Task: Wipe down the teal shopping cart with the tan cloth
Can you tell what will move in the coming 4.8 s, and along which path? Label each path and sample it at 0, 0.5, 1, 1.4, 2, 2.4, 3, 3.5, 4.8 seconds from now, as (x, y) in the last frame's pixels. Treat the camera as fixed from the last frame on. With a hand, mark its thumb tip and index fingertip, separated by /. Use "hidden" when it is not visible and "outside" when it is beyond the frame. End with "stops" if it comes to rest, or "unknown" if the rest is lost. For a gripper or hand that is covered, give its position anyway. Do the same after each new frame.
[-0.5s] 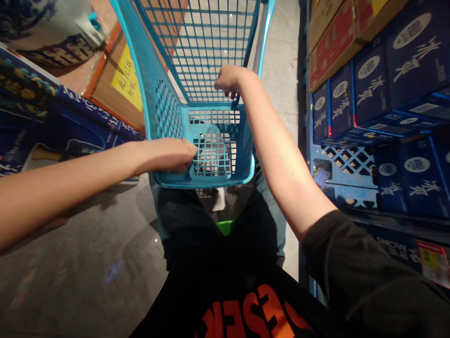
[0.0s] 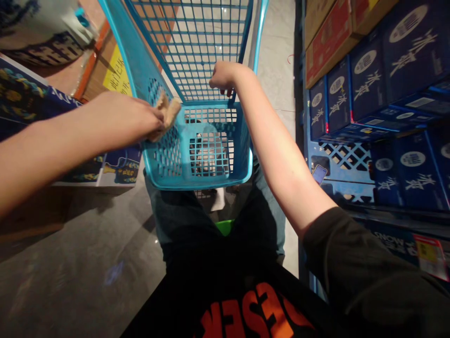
tan cloth: (185, 137) (178, 122) (180, 122) (191, 135) (190, 156) (193, 163) (200, 170) hidden (195, 168)
teal shopping cart: (200, 98) (202, 98) (203, 95) (204, 97) (204, 97) (207, 96) (209, 97) (212, 98) (208, 107)
right hand: (214, 85)/(218, 90) (214, 88)/(218, 94) (170, 135)/(173, 130) (170, 126)/(178, 125) (174, 156)/(184, 149) (197, 169)/(195, 164) (195, 173)/(196, 170) unknown

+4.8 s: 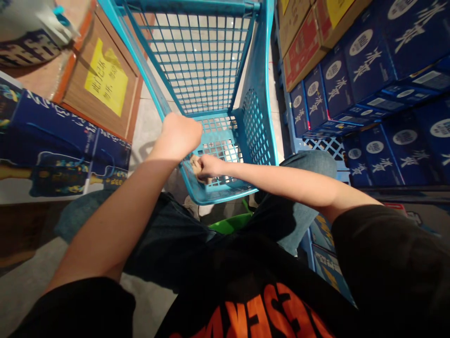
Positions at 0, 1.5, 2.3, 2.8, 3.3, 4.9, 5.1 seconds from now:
tan cloth: (198, 168) (205, 189) (203, 188) (205, 192) hidden (191, 108) (174, 67)
teal shopping cart: (210, 108) (211, 111) (211, 113) (212, 111) (209, 108) (215, 117) (214, 116)
left hand: (193, 132)/(195, 137) (193, 137)/(197, 142) (196, 137)/(200, 143) (194, 138)/(198, 142) (192, 114)/(202, 108) (167, 69)/(173, 35) (165, 70)/(172, 35)
right hand: (201, 181)/(202, 179) (203, 193)/(203, 191) (198, 190)/(199, 191) (200, 196)/(200, 195) unknown

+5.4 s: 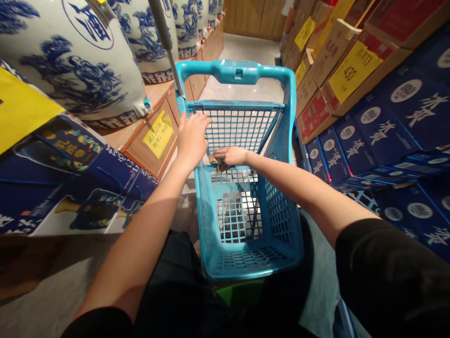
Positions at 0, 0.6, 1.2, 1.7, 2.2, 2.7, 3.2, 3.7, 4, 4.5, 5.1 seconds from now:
tan cloth: (220, 163) (226, 152) (215, 133) (214, 137) (214, 147) (213, 152) (207, 134) (208, 138) (208, 136) (219, 156) (214, 147)
teal shopping cart: (241, 175) (241, 175) (242, 178) (242, 179) (240, 179) (238, 180) (238, 179) (239, 185) (239, 185) (239, 186) (241, 181)
left hand: (203, 134)/(217, 119) (204, 140)/(213, 146) (204, 140)/(211, 149) (203, 140)/(211, 146) (203, 139)/(211, 146) (202, 135)/(208, 139) (203, 136)/(208, 142) (203, 139)/(209, 147) (202, 139)/(208, 147) (202, 140)/(209, 149) (204, 141)/(211, 149)
right hand: (223, 160)/(216, 161) (221, 149)/(214, 150) (214, 131)/(202, 124) (215, 132)/(202, 122) (213, 147)/(200, 138) (207, 147)/(199, 142) (209, 136)/(196, 121) (207, 141)/(196, 127) (206, 139)/(199, 124) (211, 144)/(199, 133) (211, 143)/(200, 129)

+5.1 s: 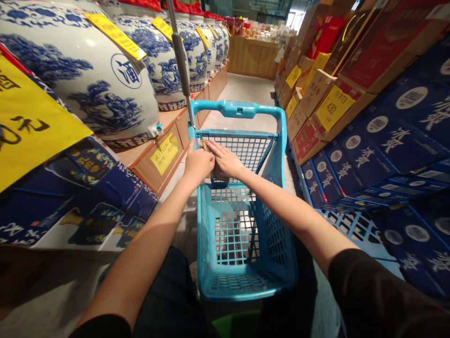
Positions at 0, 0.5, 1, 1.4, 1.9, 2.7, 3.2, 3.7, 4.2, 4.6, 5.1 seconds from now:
tan cloth: (217, 167) (219, 166) (218, 162) (220, 170) (219, 163) (218, 168) (215, 172) (215, 173) (214, 170) (220, 159) (222, 159)
right hand: (214, 163)/(205, 151) (218, 159)/(207, 151) (220, 153)/(213, 150) (219, 158)/(213, 159) (225, 150)/(221, 147) (226, 157)/(221, 154) (224, 159)/(220, 156) (223, 161)/(220, 160) (225, 157)/(221, 154) (229, 148)/(225, 145) (229, 147)/(225, 143)

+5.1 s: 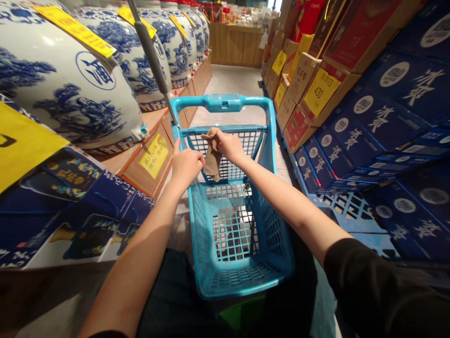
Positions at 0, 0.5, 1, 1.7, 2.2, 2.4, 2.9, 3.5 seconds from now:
tan cloth: (212, 156) (213, 165) (221, 166) (221, 151) (219, 156) (220, 162) (224, 160) (233, 159)
right hand: (218, 142)/(213, 139) (221, 144)/(217, 142) (225, 153)/(220, 152) (224, 142)/(219, 139) (225, 143)/(219, 140) (225, 150)/(219, 149) (227, 145)/(223, 144) (237, 141)/(233, 142)

